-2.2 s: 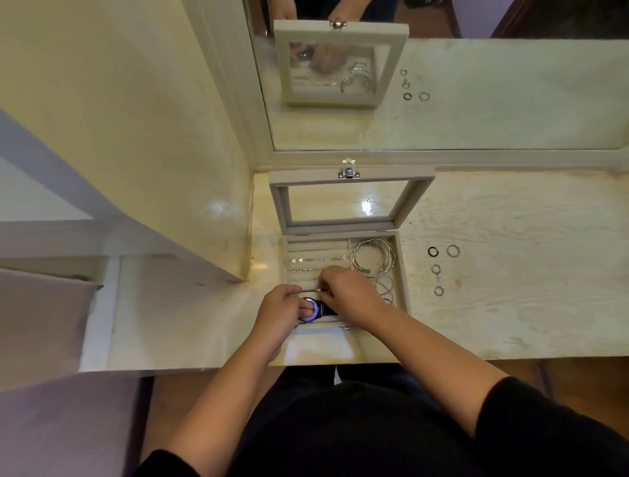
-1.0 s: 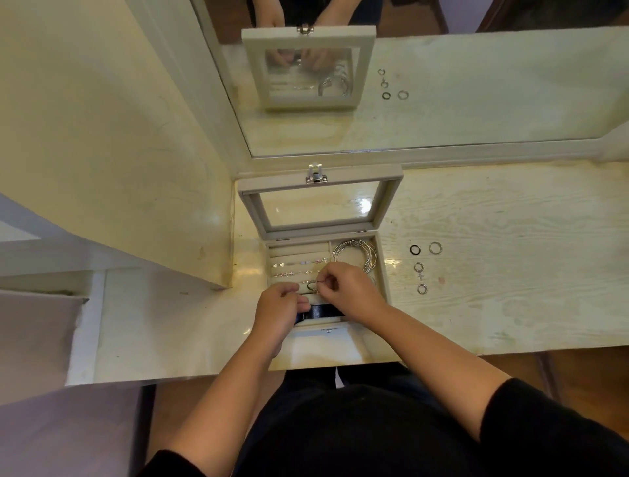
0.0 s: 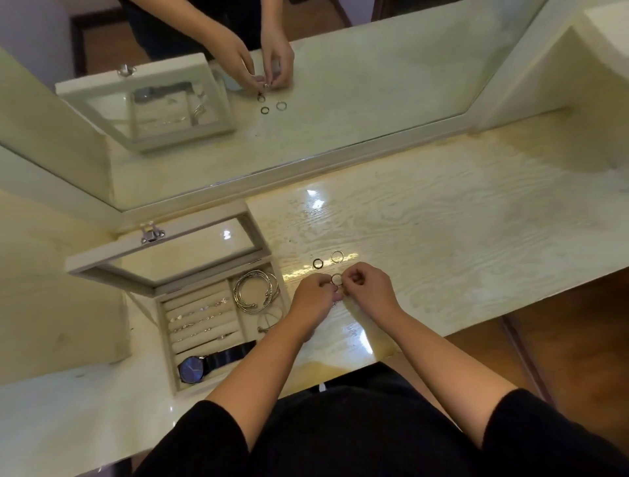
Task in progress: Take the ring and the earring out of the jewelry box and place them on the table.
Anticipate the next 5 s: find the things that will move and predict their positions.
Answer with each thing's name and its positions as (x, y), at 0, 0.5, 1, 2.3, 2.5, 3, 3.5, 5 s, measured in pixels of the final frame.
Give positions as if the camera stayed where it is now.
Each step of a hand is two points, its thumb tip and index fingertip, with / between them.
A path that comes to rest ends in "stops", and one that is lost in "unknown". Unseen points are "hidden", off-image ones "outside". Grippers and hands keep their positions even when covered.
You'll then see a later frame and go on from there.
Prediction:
left hand: (329, 286)/(335, 278) (339, 282)/(343, 278) (341, 284)/(346, 277) (323, 279)/(335, 269) (292, 291)/(310, 279) (204, 339)/(215, 322) (201, 343)/(210, 328) (202, 348)/(189, 345)
right hand: (343, 279)/(342, 280) (354, 271)/(354, 284) (354, 273)/(358, 288) (345, 263)/(348, 270) (310, 273)/(313, 278) (241, 322)/(238, 319) (225, 327)/(227, 320) (224, 330)/(224, 319)

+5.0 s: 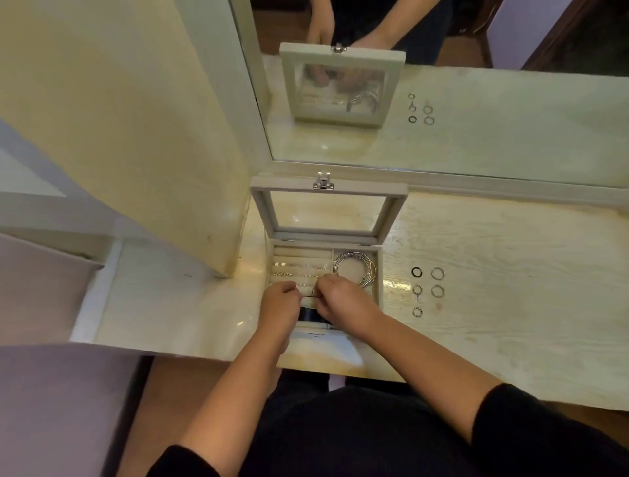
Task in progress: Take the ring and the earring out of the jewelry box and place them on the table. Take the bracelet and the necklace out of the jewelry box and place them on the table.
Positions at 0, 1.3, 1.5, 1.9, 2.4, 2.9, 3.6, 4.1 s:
left hand: (298, 298)/(297, 289) (431, 314)/(435, 303) (440, 320)/(439, 305) (435, 322)/(428, 303) (436, 318)/(443, 318) (439, 314)/(433, 303) (364, 294)/(376, 287) (328, 278)/(339, 270)
right hand: (319, 292)/(318, 283) (442, 308)/(439, 309) (449, 313)/(444, 311) (442, 310)/(437, 310) (441, 310)/(439, 313) (438, 309)/(444, 310) (433, 287)/(432, 291) (375, 268)/(374, 266)

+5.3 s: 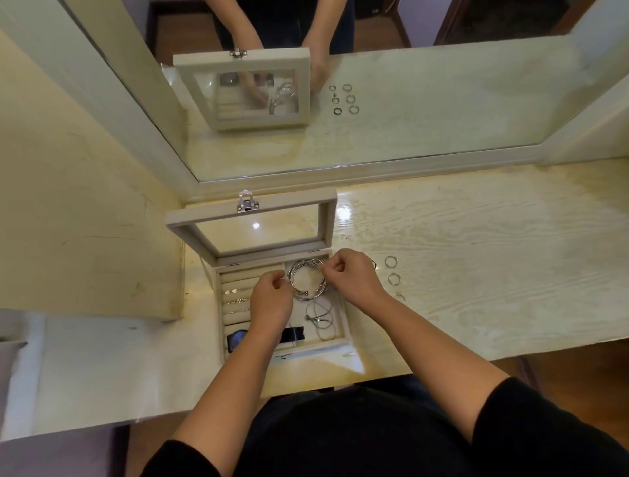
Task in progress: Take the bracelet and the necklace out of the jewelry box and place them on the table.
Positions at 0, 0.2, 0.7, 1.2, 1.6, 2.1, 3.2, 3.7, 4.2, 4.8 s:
silver open cuff bracelet: (308, 278) (319, 273) (398, 255) (431, 262) stops
thick round silver bangle: hidden hidden (311, 279) (311, 279) (311, 279) (311, 279) (311, 279) (307, 280) (307, 279) (328, 267)
left hand: (285, 280)/(285, 269) (298, 276)/(297, 264) (377, 262)/(379, 247) (413, 266)/(416, 256) (413, 271)/(416, 269) (417, 272)/(418, 271) (288, 288)/(295, 277) (286, 288)/(293, 278) (281, 283)/(277, 267) (306, 269)/(309, 261)
right hand: (324, 265)/(325, 273) (333, 261)/(340, 269) (414, 251)/(423, 257) (450, 259)/(453, 271) (449, 260)/(444, 268) (448, 261)/(448, 275) (322, 269)/(324, 268) (328, 268)/(334, 274) (323, 270)/(327, 276) (343, 257)/(353, 265)

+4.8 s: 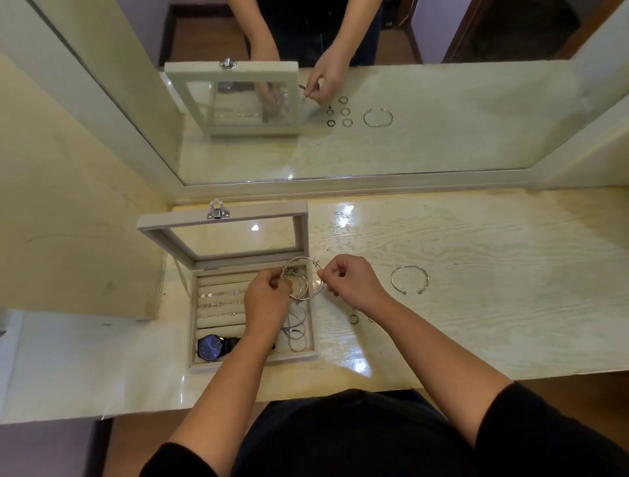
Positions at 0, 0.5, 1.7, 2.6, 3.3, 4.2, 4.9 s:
thick round silver bangle: (302, 278) (360, 279) (419, 311) (417, 317) stops
left hand: (281, 279)/(285, 270) (341, 276)/(342, 276) (397, 306)/(397, 296) (392, 313)/(397, 304) (379, 301)/(386, 296) (270, 296)/(281, 289) (263, 298)/(271, 289)
right hand: (318, 269)/(326, 278) (375, 271)/(384, 278) (432, 305)/(441, 310) (428, 305)/(439, 312) (424, 293)/(441, 301) (310, 279)/(310, 283) (313, 278)/(308, 277)

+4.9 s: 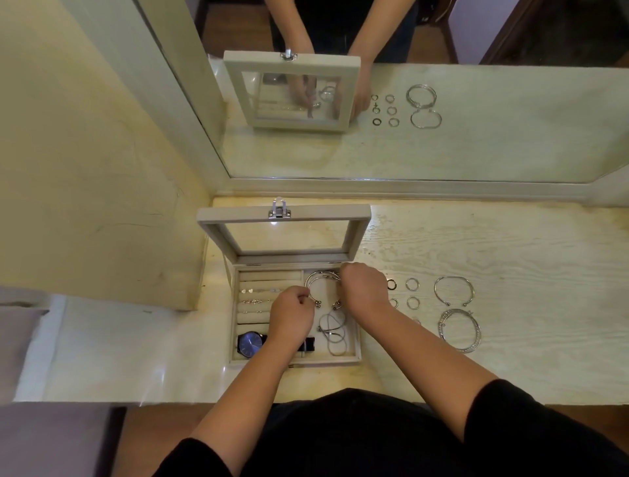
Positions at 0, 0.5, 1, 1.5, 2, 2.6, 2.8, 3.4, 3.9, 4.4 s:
thin ball-tipped cuff bracelet: (323, 289) (322, 290) (330, 288) (377, 280) (442, 267) (443, 254) stops
left hand: (303, 298)/(309, 290) (302, 299)/(307, 288) (307, 285)/(310, 280) (358, 271)/(360, 265) (421, 258)/(423, 266) (427, 252)/(425, 253) (425, 251)/(425, 254) (424, 250)/(423, 254) (418, 248)/(423, 253) (385, 267)/(392, 269)
right hand: (354, 282)/(348, 280) (343, 276)/(345, 282) (346, 279)/(346, 287) (397, 276)/(400, 282) (457, 265)/(464, 269) (465, 251)/(461, 253) (466, 251)/(462, 253) (464, 247)/(465, 253) (469, 249)/(478, 252) (422, 267)/(428, 271)

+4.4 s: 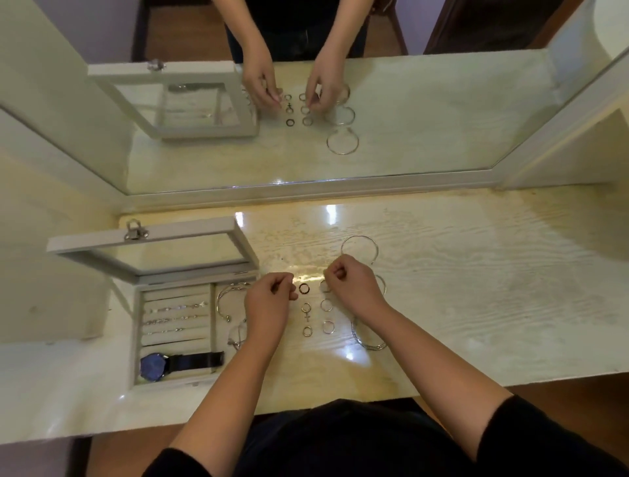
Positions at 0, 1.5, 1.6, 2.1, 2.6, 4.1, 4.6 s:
silver cuff with dark beads: (234, 301) (235, 301) (234, 301) (230, 301) (263, 286) (405, 260) (403, 246)
left hand: (288, 273)/(295, 274) (209, 321)/(216, 314) (208, 320)/(217, 315) (205, 303)/(214, 311) (239, 296)/(246, 297) (378, 265)/(379, 259) (388, 262)/(386, 248)
right hand: (328, 268)/(330, 272) (263, 308)/(253, 301) (259, 307)/(251, 300) (248, 311)/(242, 307) (276, 297)/(269, 296) (423, 261)/(426, 260) (423, 245)/(423, 245)

